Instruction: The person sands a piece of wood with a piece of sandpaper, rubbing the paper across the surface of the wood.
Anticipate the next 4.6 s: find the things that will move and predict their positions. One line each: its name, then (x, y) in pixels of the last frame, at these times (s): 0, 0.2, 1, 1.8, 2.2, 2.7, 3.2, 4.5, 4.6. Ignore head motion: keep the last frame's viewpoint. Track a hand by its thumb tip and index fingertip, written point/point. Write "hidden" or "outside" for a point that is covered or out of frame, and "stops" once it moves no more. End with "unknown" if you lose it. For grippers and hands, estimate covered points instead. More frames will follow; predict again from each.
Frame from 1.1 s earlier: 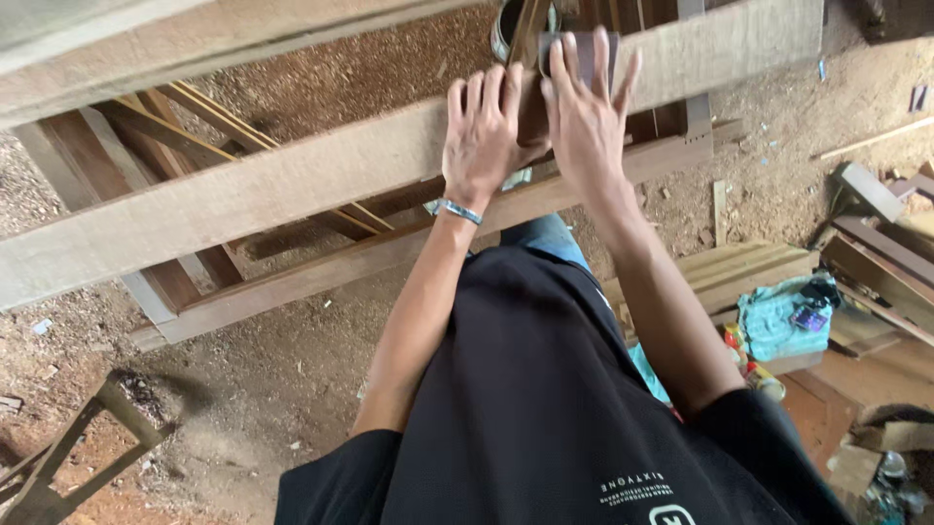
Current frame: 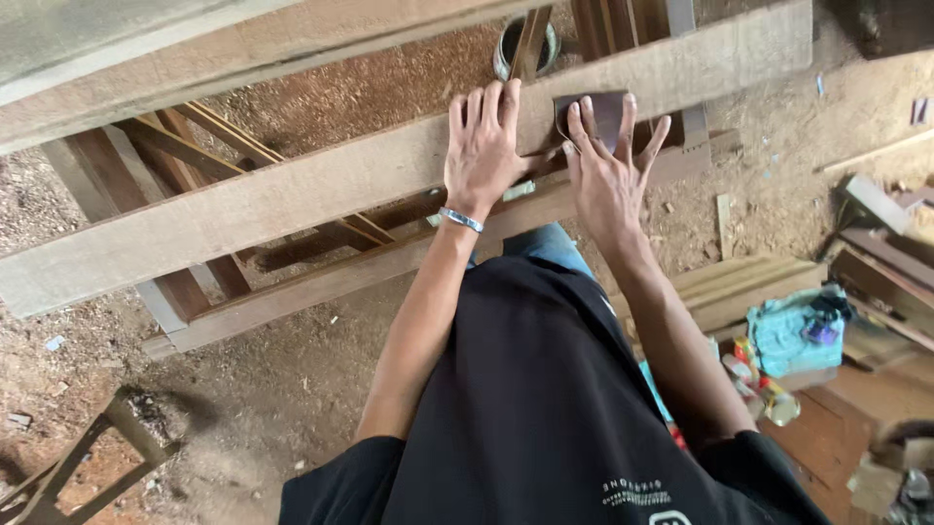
dark brown sandpaper piece: (591, 122) (601, 69) (584, 103) (583, 129) (571, 138) (625, 96) (633, 88) (632, 118) (636, 74)
left hand: (555, 154)/(512, 79) (557, 161)/(515, 78) (552, 157)/(514, 76) (518, 153)/(507, 83) (517, 153)/(504, 81) (530, 162)/(502, 83) (544, 163)/(504, 81) stops
right hand: (566, 142)/(575, 106) (570, 88)/(579, 56) (560, 124)/(571, 86) (574, 159)/(574, 127) (563, 163)/(561, 128) (615, 117)/(610, 99) (599, 100)/(614, 64) (609, 133)/(619, 100) (608, 94)/(623, 61)

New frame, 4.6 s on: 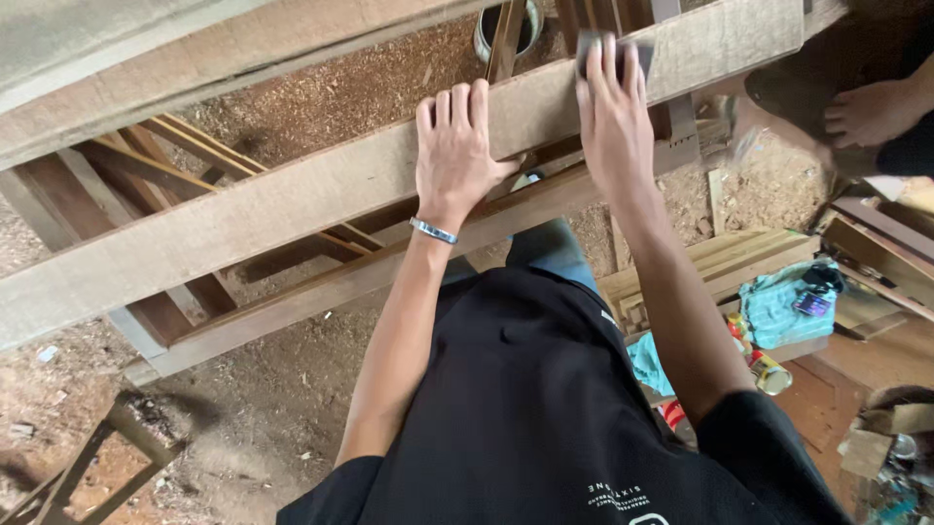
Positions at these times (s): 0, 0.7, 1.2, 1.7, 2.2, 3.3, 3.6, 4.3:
dark brown sandpaper piece: (614, 61) (631, 78) (634, 65) (644, 79) (646, 88) (628, 78) (638, 105) (616, 57)
left hand: (520, 163)/(478, 79) (424, 67)/(411, 103) (382, 98)/(383, 150) (384, 101)/(384, 150) (382, 103)/(381, 149) (387, 96)/(376, 146) (383, 106)/(378, 154) (390, 102)/(382, 150)
right hand: (585, 85)/(600, 47) (600, 104)/(611, 60) (605, 103)/(615, 56) (620, 118)/(624, 72) (625, 129)/(628, 83) (604, 110)/(606, 70) (627, 143)/(619, 107) (582, 99)/(595, 52)

